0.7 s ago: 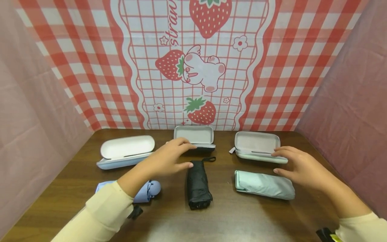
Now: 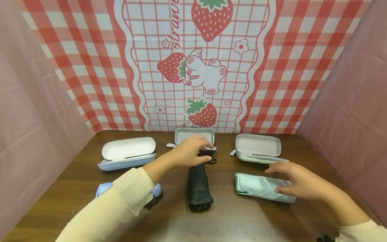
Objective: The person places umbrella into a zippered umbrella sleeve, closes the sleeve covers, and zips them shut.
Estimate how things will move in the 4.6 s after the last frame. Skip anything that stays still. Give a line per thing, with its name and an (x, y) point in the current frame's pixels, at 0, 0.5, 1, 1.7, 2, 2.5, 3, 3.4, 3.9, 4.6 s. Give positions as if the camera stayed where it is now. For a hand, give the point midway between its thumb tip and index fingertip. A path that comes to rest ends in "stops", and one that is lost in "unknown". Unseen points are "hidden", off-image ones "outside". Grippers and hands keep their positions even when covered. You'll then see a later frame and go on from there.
mint green folded umbrella: (265, 188) (265, 188) (265, 188) (265, 188) (263, 187) (265, 184) (269, 180) (278, 170) (282, 162) (274, 161)
left hand: (215, 153) (230, 151) (240, 141) (240, 135) (239, 136) (238, 137) (238, 137) (239, 136) (241, 136) (242, 136)
right hand: (273, 181) (267, 186) (265, 185) (261, 187) (261, 186) (265, 185) (269, 179) (277, 170) (281, 161) (271, 159)

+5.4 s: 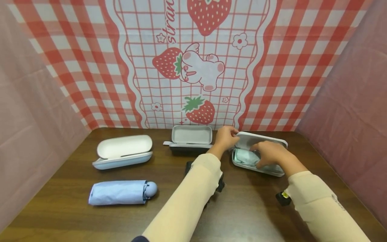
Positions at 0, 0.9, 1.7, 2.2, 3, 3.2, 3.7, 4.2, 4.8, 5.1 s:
mint green zippered case: (259, 155) (259, 154) (259, 156) (260, 158) (259, 162) (259, 162) (259, 162) (258, 163) stops
left hand: (241, 135) (241, 136) (240, 139) (240, 143) (243, 150) (243, 152) (245, 150) (243, 155) stops
right hand: (256, 159) (274, 161) (278, 162) (291, 150) (283, 161) (283, 163) (282, 165) (282, 166) (283, 162) (274, 154)

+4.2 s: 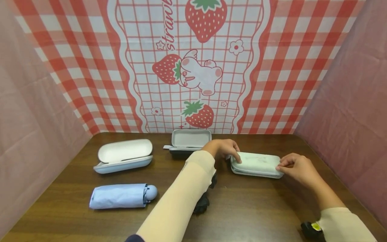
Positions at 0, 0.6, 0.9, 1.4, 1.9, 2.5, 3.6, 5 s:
left hand: (242, 158) (241, 156) (241, 156) (242, 159) (241, 159) (240, 160) (238, 160) (240, 150)
right hand: (280, 167) (281, 164) (272, 156) (255, 154) (257, 156) (260, 157) (286, 163) unknown

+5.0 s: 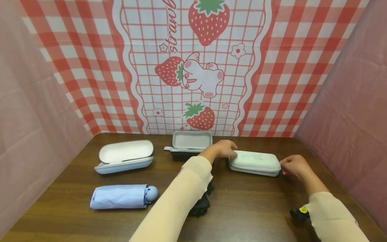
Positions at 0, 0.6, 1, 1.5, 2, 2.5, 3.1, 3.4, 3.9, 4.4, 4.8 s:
left hand: (241, 152) (248, 159) (248, 160) (248, 161) (248, 161) (249, 161) (250, 160) (249, 159) (247, 161) (245, 161) (243, 161)

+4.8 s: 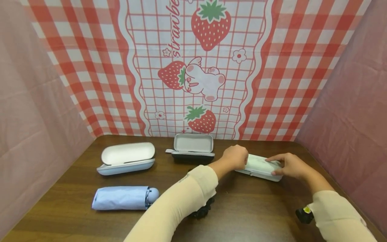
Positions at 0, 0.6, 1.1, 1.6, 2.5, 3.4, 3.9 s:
left hand: (244, 163) (251, 173) (253, 171) (254, 171) (237, 161) (232, 150) (235, 151)

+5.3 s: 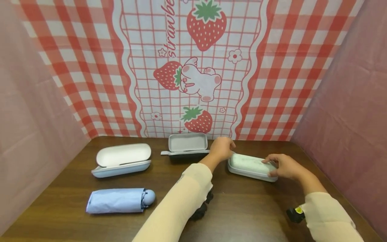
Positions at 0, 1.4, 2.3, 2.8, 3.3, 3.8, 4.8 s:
black folded umbrella: (198, 211) (198, 211) (198, 211) (182, 194) (184, 192) (187, 191) (206, 170)
left hand: (236, 149) (214, 150) (186, 141) (177, 135) (174, 136) (176, 136) (179, 136)
right hand: (267, 169) (240, 170) (198, 178) (192, 181) (192, 183) (192, 185) (212, 165)

